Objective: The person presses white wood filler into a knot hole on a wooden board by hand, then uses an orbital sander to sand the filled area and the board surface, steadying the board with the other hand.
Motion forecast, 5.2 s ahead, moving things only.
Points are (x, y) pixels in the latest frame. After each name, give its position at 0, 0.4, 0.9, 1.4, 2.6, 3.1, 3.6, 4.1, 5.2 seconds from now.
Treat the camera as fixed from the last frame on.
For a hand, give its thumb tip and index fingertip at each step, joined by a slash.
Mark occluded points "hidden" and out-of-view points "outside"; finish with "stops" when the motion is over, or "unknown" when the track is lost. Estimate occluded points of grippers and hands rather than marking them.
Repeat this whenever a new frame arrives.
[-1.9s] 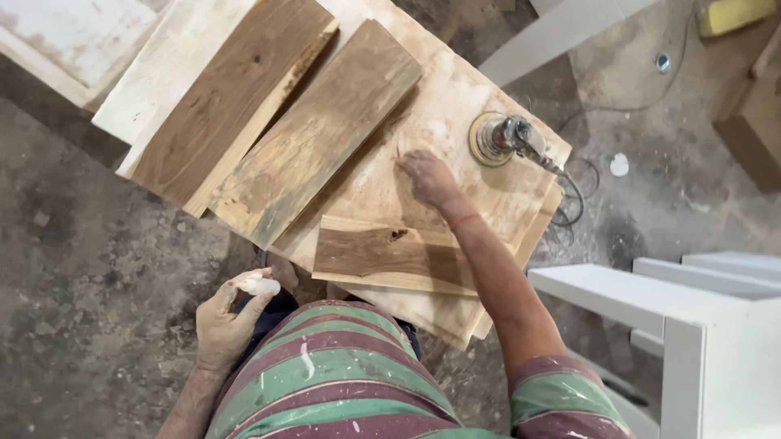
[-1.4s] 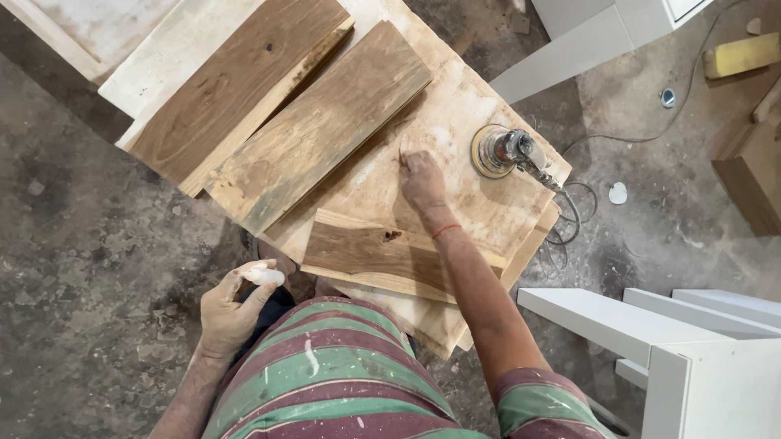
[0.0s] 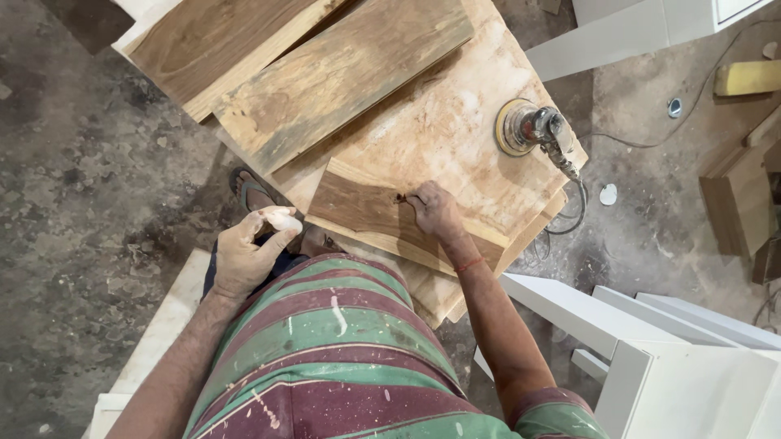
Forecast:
right hand: (409, 197)/(411, 199) (415, 200)/(410, 198) (428, 202)/(422, 186) (395, 230)/(410, 207) (392, 236)/(412, 198) (403, 234)/(425, 204) (382, 230)/(403, 196) (389, 218)/(412, 185) (390, 231)/(406, 199)

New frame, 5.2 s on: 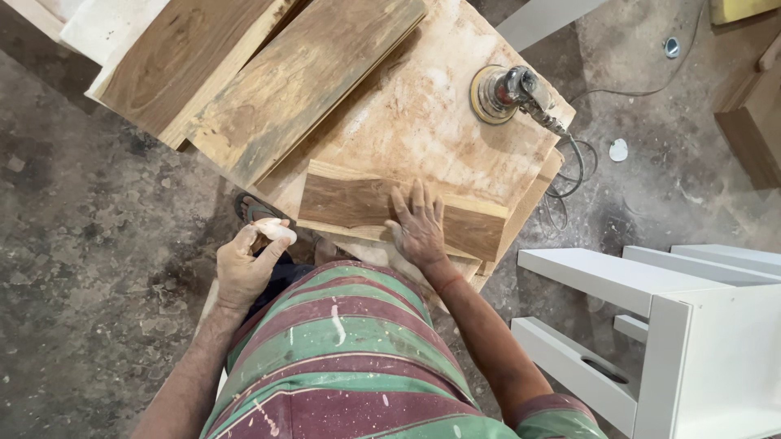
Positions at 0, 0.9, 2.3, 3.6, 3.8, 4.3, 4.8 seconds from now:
right hand: (386, 223)/(395, 188) (388, 219)/(393, 189) (382, 221)/(392, 186) (379, 216)/(390, 182) (394, 219)/(410, 187) (368, 222)/(382, 186) (378, 207)/(396, 174)

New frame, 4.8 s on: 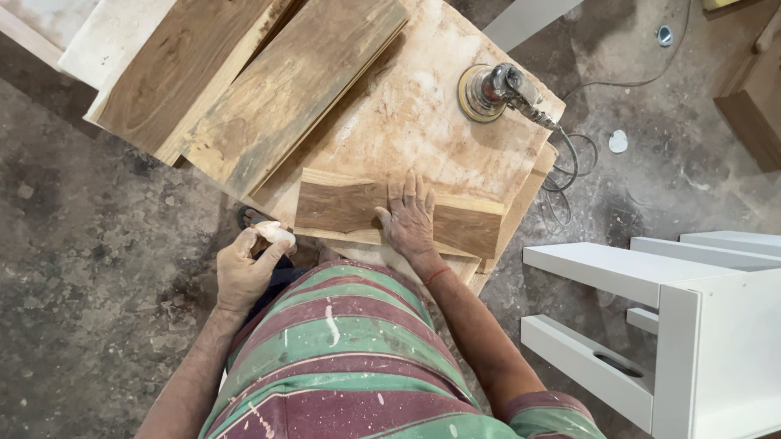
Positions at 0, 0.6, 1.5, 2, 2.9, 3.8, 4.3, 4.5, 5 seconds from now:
small white glue bottle: (277, 234) (280, 233) (273, 212) (354, 237) (407, 211) stops
left hand: (284, 241)/(279, 226) (287, 240)/(281, 224) (279, 227)/(280, 208) (350, 250)/(361, 236) (305, 220)/(290, 205) stops
right hand: (375, 211)/(390, 177) (386, 226)/(400, 194) (379, 220)/(391, 204) (357, 251)/(350, 238) (405, 215)/(411, 203) (408, 213)/(415, 203) stops

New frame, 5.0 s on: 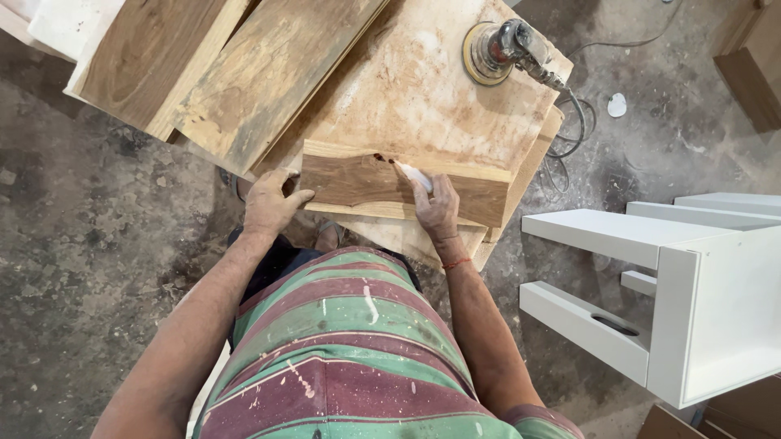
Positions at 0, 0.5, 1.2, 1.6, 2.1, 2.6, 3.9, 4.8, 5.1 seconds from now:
small white glue bottle: (417, 178) (418, 177) (416, 175) (423, 181) (411, 181) (411, 181) (411, 181) (401, 180) (398, 179)
right hand: (412, 179)/(420, 167) (414, 178)/(422, 166) (412, 176)/(419, 163) (420, 183)/(428, 172) (408, 184)/(416, 172) (408, 182)/(416, 169) (406, 183)/(414, 171) (397, 182)/(404, 170) (395, 182)/(401, 168)

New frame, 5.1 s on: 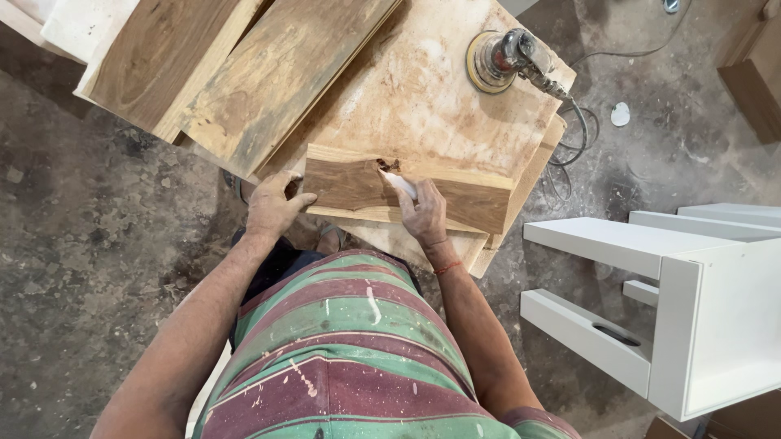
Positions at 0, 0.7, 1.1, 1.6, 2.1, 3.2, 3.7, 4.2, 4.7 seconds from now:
small white glue bottle: (400, 184) (398, 181) (402, 185) (435, 187) (437, 200) (367, 238) (368, 318) (426, 338) (458, 386)
left hand: (314, 197)/(298, 178) (314, 197)/(298, 179) (314, 198)/(298, 180) (312, 196)/(297, 177) (313, 194)/(298, 177) (336, 237)/(344, 217) (345, 308)/(358, 293) (342, 291)/(348, 270) (344, 299)/(346, 277)
right hand: (397, 187)/(403, 173) (392, 182)/(400, 171) (398, 187)/(405, 176) (434, 185)/(438, 173) (433, 209)/(433, 183) (349, 239)/(362, 219) (350, 300)/(359, 297) (404, 315)/(411, 315) (446, 357)/(446, 360)

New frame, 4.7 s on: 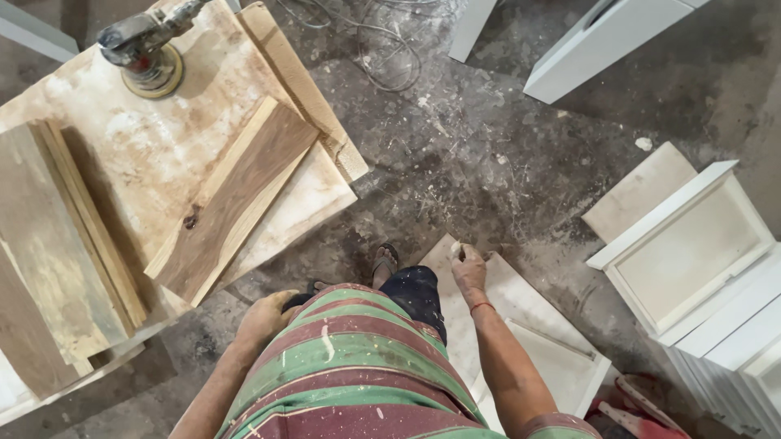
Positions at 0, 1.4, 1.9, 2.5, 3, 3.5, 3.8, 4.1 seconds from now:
small white glue bottle: (458, 251) (394, 195) (383, 178) (367, 184) hidden hidden hidden hidden
left hand: (303, 309)/(296, 293) (361, 276)/(348, 249) (370, 269)/(359, 249) (338, 297)/(330, 271) (320, 301)/(314, 289) (254, 323)/(249, 319) (227, 361)/(229, 361) (216, 369)/(222, 371)
right hand: (447, 239)/(454, 239) (390, 203)/(388, 190) (377, 180)/(374, 171) (400, 241)/(400, 238) (427, 267)/(433, 277) (265, 139)/(255, 110) (162, 86)/(102, 30) (151, 75)/(102, 40)

